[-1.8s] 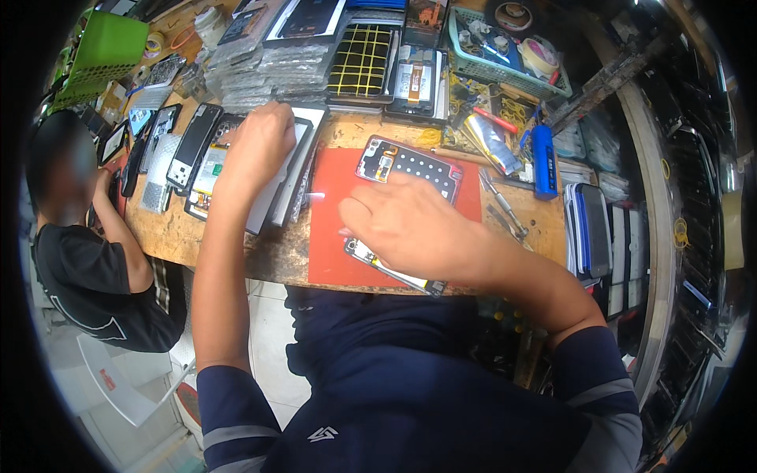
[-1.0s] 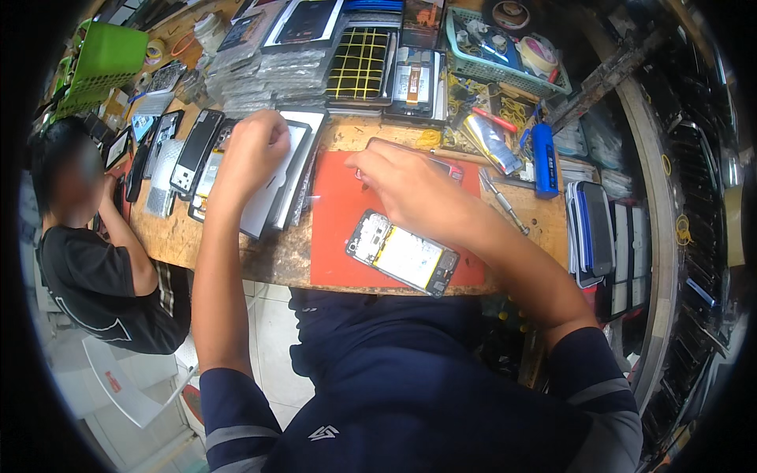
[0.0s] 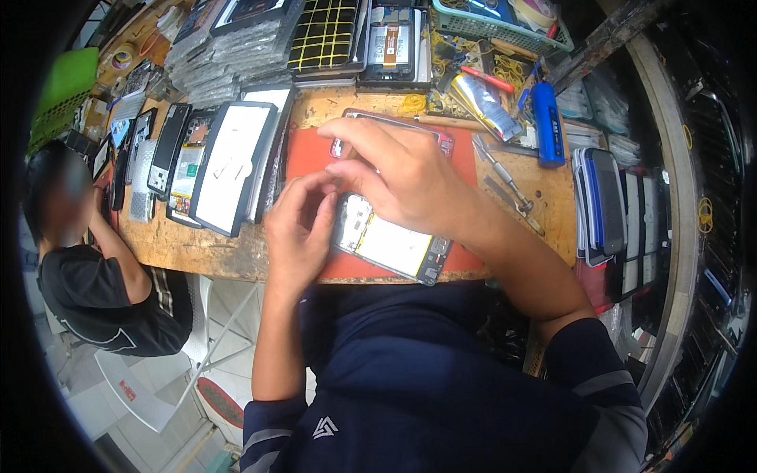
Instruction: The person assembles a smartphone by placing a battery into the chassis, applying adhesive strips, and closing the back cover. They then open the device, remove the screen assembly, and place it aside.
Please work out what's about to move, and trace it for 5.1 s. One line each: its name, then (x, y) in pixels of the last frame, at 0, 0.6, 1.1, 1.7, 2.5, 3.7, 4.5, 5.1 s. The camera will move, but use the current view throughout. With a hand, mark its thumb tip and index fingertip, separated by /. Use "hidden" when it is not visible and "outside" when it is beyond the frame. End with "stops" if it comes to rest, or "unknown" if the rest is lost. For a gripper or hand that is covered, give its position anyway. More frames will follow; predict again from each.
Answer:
brass precision screwdriver: (358, 173) (372, 180) hidden hidden hidden hidden hidden hidden
left hand: (330, 197)/(328, 174) (327, 210)/(331, 178) (224, 136)/(223, 123) (245, 115)/(241, 112) (315, 221)/(311, 204) (315, 222)/(308, 203) (316, 233)/(317, 210) (234, 206)/(231, 188)
right hand: (345, 167)/(328, 130) (338, 192)/(306, 164) (338, 193)/(297, 176) (332, 194)/(304, 164) (338, 183)/(315, 151) (312, 212)/(304, 182) (327, 228)/(287, 214) (318, 230)/(309, 213)

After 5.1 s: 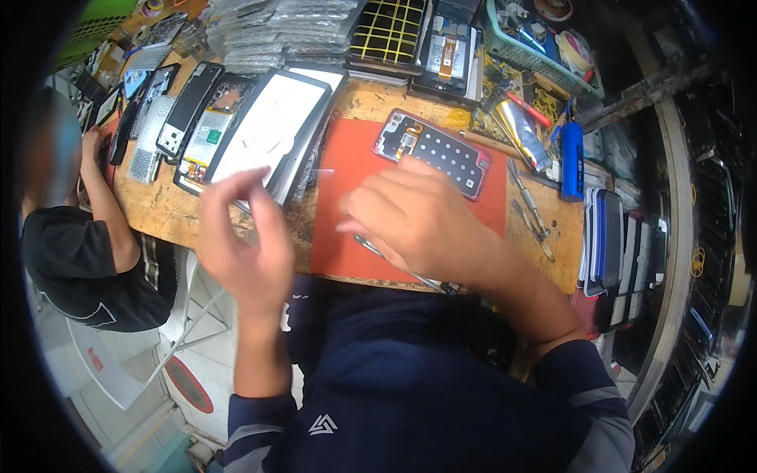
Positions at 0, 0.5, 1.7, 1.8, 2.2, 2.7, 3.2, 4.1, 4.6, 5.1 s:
left hand: (263, 184)/(265, 164) (296, 99)/(296, 94) (348, 228)/(346, 200) (348, 228)/(347, 198) (353, 232)/(352, 205) (359, 239)/(363, 209) (367, 243)/(387, 205) (244, 89)/(245, 80) (256, 100)/(253, 101) (255, 118)/(253, 107)
right hand: (353, 226)/(351, 206) (368, 230)/(365, 213) (377, 222)/(354, 189) (374, 221)/(352, 189) (377, 222)/(355, 197) (382, 230)/(359, 209) (414, 228)/(381, 210) (417, 237)/(405, 217) (420, 233)/(398, 208) (449, 193)/(437, 169)

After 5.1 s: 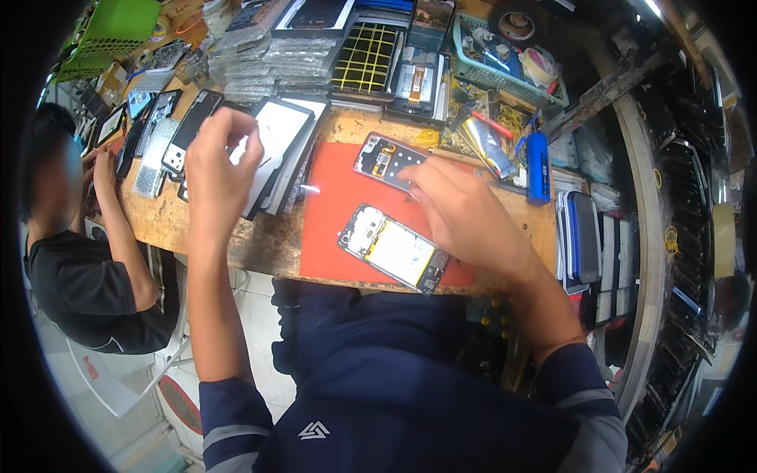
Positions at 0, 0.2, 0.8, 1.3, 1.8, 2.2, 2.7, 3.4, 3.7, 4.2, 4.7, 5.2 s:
brass precision screwdriver: hidden hidden hidden hidden hidden hidden hidden hidden (325, 134) (268, 110) (366, 151) (366, 172)
left hand: (252, 141)/(250, 131) (327, 212)/(331, 198) (361, 219)/(361, 190) (356, 221)/(368, 188) (355, 221)/(366, 192) (354, 222)/(367, 189) (352, 222)/(368, 190) (352, 217)/(365, 190) (355, 214)/(364, 196) (367, 208)/(368, 196) (354, 194)/(347, 186) (352, 201)/(347, 195)
right hand: (418, 201)/(406, 181) (403, 198)/(393, 180) (385, 200)/(373, 178) (392, 210)/(376, 198) (380, 209)/(370, 191) (375, 204)/(370, 184) (391, 197)/(383, 190) (389, 192)/(374, 174) (339, 117)/(330, 96) (273, 97)/(265, 87) (381, 135)/(364, 111) (382, 159)/(357, 134)

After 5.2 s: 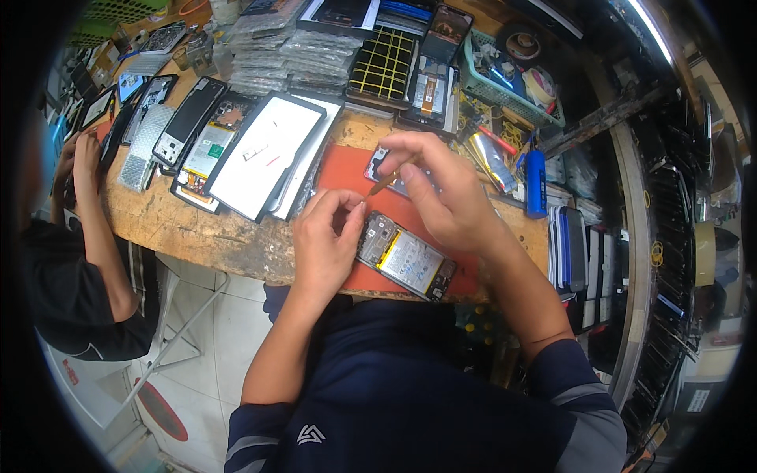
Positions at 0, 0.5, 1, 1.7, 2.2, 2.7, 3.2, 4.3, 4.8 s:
brass precision screwdriver: (388, 180) (382, 191) (378, 204) hidden hidden hidden (338, 145) (277, 144) (342, 194)
left hand: (360, 207)/(355, 202) (359, 208)/(357, 204) (360, 219)/(359, 212) (345, 284)/(361, 261) (322, 269)/(340, 246) (315, 273)/(329, 257) (261, 235)/(255, 214) (280, 230)/(274, 221) (303, 230)/(301, 223)
right hand: (404, 168)/(382, 141) (396, 181)/(375, 156) (392, 207)/(373, 179) (384, 274)/(366, 257) (390, 275)/(381, 255) (393, 278)/(379, 255) (360, 144)/(342, 114) (289, 135)/(279, 118) (350, 181)/(338, 156)

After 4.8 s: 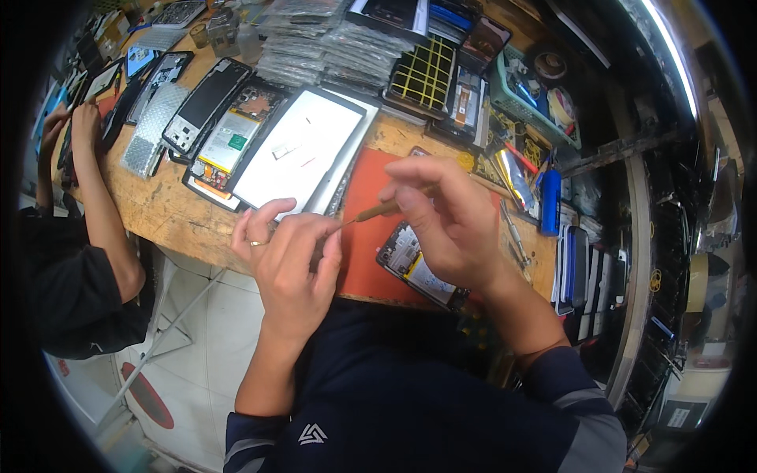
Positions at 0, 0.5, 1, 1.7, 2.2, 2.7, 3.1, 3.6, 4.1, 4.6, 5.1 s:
phone chassis with battery: (420, 270) (420, 270) (420, 270) (420, 270) (420, 270) (420, 270) (420, 270) (420, 270) (420, 270) (420, 270) (449, 268)
brass precision screwdriver: (388, 207) (393, 241) hidden hidden hidden hidden hidden (489, 216) (505, 216) (512, 217) (504, 228)
left hand: (331, 236)/(331, 229) (352, 249)/(353, 243) (374, 273)/(370, 251) (379, 276)/(371, 250) (377, 276)/(370, 248) (371, 283)/(365, 249) (377, 280)/(370, 249) (309, 243)/(306, 232) (309, 249)/(308, 240) (323, 253)/(334, 228) (367, 180)/(381, 151)
right hand: (397, 194)/(388, 167) (404, 240)/(392, 215) (396, 270)/(381, 250) (392, 269)/(395, 252) (393, 277)/(390, 253) (381, 269)/(373, 246) (423, 236)/(416, 196) (490, 198)/(495, 167) (508, 205)/(518, 180) (510, 230)/(524, 209) (429, 316)/(450, 266)

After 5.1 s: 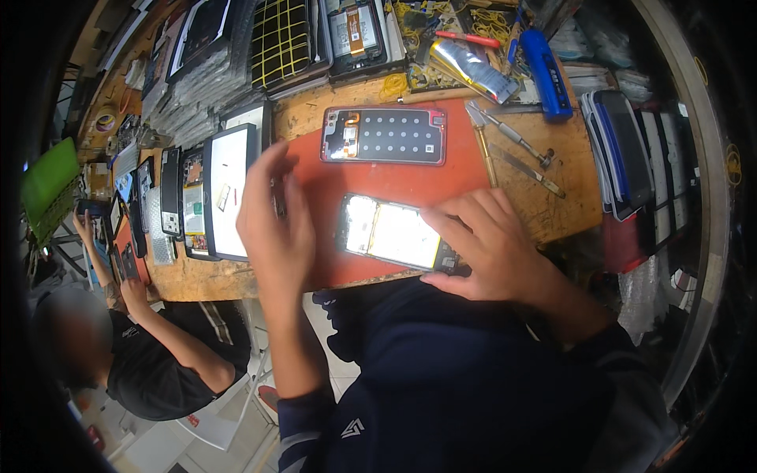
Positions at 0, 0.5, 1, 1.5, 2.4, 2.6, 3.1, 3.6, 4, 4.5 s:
red phone back cover: (383, 135) (383, 135) (380, 162) (403, 202) (404, 224) (405, 220) (407, 220) (407, 220) (407, 219) (406, 212)
left hand: (292, 178)/(286, 145) (330, 157)/(344, 93) (307, 184)/(318, 154) (294, 231)/(288, 220) (363, 273)/(361, 256) (364, 272)/(361, 254) (362, 271)/(361, 251) (362, 272)/(362, 250) (371, 269)/(369, 244) (367, 269)/(368, 241)
right hand: (437, 274)/(429, 216) (450, 263)/(443, 213) (447, 181)/(436, 138) (447, 231)/(415, 182) (443, 262)/(415, 206) (440, 259)/(416, 201) (442, 259)/(419, 202) (443, 260)/(419, 203) (441, 258)/(420, 199) (435, 251)/(420, 194)

